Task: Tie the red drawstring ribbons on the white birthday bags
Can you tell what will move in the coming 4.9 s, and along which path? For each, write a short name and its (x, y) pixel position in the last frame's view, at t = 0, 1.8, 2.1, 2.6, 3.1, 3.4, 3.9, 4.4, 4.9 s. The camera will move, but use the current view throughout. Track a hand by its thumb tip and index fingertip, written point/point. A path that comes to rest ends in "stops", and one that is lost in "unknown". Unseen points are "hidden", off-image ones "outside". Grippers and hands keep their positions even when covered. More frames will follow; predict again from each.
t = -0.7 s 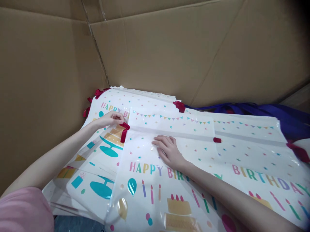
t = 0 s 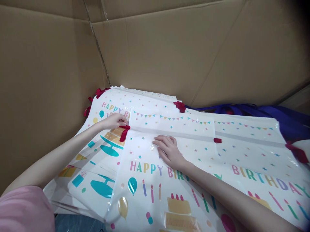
red drawstring ribbon: (125, 130) (125, 129) (124, 131) (126, 130) (125, 130) (123, 129) (122, 128) (118, 127) (118, 127)
white birthday bag: (168, 177) (168, 177) (168, 177) (168, 177) (168, 177) (168, 177) (168, 177) (169, 186) (174, 191)
left hand: (127, 125)/(125, 128) (129, 120)/(125, 127) (132, 127)/(128, 128) (129, 123)/(126, 127) (126, 124)/(124, 127) (122, 123)/(119, 127) (119, 123)/(116, 125) (117, 124)/(115, 126) (112, 121)/(110, 122)
right hand: (160, 148)/(153, 144) (161, 148)/(153, 144) (160, 148)/(154, 143) (160, 148)/(154, 143) (161, 148)/(153, 145) (160, 148)/(153, 144) (161, 148)/(153, 145) (120, 128)/(120, 125) (122, 124)/(125, 125)

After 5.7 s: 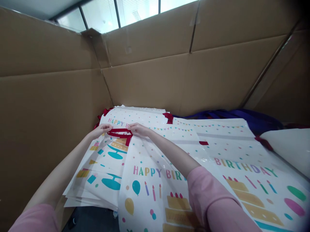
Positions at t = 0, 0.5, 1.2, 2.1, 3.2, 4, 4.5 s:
red drawstring ribbon: (120, 135) (120, 134) (119, 135) (124, 134) (125, 137) (124, 139) (132, 135)
white birthday bag: (167, 179) (168, 180) (169, 181) (174, 181) (173, 183) stops
left hand: (112, 128)/(111, 131) (111, 128)/(109, 131) (108, 129)/(106, 131) (110, 128)/(109, 129) (122, 123)/(124, 127) (127, 128)/(126, 129) (130, 130)/(126, 133)
right hand: (128, 130)/(130, 131) (127, 132)/(131, 134) (129, 133)/(130, 134) (133, 131)/(135, 131) (133, 129)/(133, 129) (135, 127)/(133, 127) (153, 134)/(157, 137)

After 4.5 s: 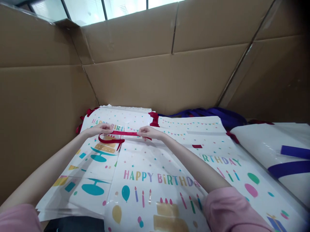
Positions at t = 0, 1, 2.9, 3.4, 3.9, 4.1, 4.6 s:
red drawstring ribbon: (115, 137) (141, 136) (142, 139) (140, 138) (125, 140) stops
thin wire threading tool: hidden hidden hidden hidden (169, 90) (162, 86) (109, 117)
long blue ribbon: hidden hidden hidden (184, 108) (170, 117) stops
left hand: (114, 131)/(109, 134) (170, 119)/(170, 119) unknown
right hand: (137, 134)/(141, 137) (145, 137)/(144, 137) (143, 141)/(143, 140) (143, 140)/(143, 139) (143, 137)/(142, 137) (143, 133)/(143, 133) (142, 123)/(142, 126)

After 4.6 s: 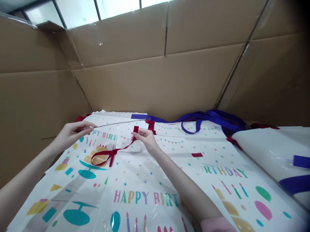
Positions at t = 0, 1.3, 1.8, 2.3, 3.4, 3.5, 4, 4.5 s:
red drawstring ribbon: (112, 153) (110, 153) (109, 153) (109, 156) (110, 166) (114, 171) (110, 167) (109, 167)
thin wire threading tool: (96, 127) (80, 145) (82, 149) (80, 150) (33, 154) (31, 161) (29, 180) (32, 180)
white birthday bag: (155, 195) (155, 195) (155, 195) (155, 195) (159, 196) (160, 195) (161, 197) (160, 198)
left hand: (94, 130)/(95, 129) (71, 146)/(76, 149) (76, 150)/(81, 152) (89, 150)/(92, 147) (109, 155)/(103, 162) (107, 165)/(100, 173) (103, 179)/(96, 187) (105, 175)/(101, 183)
right hand: (133, 133)/(134, 135) (130, 137)/(128, 138) (130, 137)/(132, 132) (128, 138)/(129, 140) (110, 150)/(111, 151) (108, 153)/(108, 151) (105, 152)/(106, 151) (112, 159)/(111, 161)

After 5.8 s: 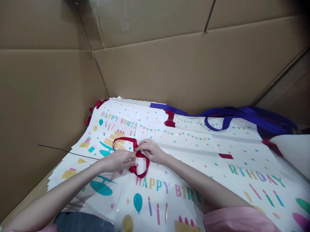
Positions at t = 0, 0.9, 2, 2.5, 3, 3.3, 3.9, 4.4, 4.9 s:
red drawstring ribbon: (136, 153) (138, 156) (136, 159) (138, 158) (139, 159) (137, 158) (140, 159) (139, 159) (137, 159)
thin wire threading tool: (86, 157) hidden hidden (98, 139) (99, 125) (101, 123) (122, 129) (120, 128) (106, 124)
white birthday bag: (176, 187) (180, 192) (179, 192) (183, 194) stops
right hand: (146, 150)/(135, 152) (151, 154)/(140, 154) (148, 158)/(137, 156) (151, 160)/(142, 159) (154, 160)/(147, 161) (154, 161)/(146, 161) stops

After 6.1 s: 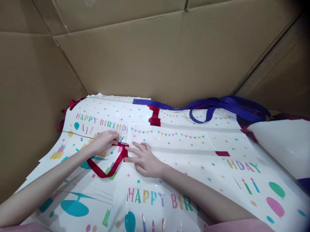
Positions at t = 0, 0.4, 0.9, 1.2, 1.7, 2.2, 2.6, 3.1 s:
red drawstring ribbon: (114, 168) (117, 151) (125, 151) (117, 144) (122, 149) stops
thin wire threading tool: (87, 137) (89, 139) (103, 139) (105, 140) hidden hidden hidden hidden
left hand: (116, 139)/(116, 144) (115, 140)/(114, 142) (126, 141)/(127, 144) (101, 140)/(102, 140) (121, 141)/(122, 143) (119, 149)/(118, 148) (122, 147)/(122, 143) (121, 140)/(119, 145)

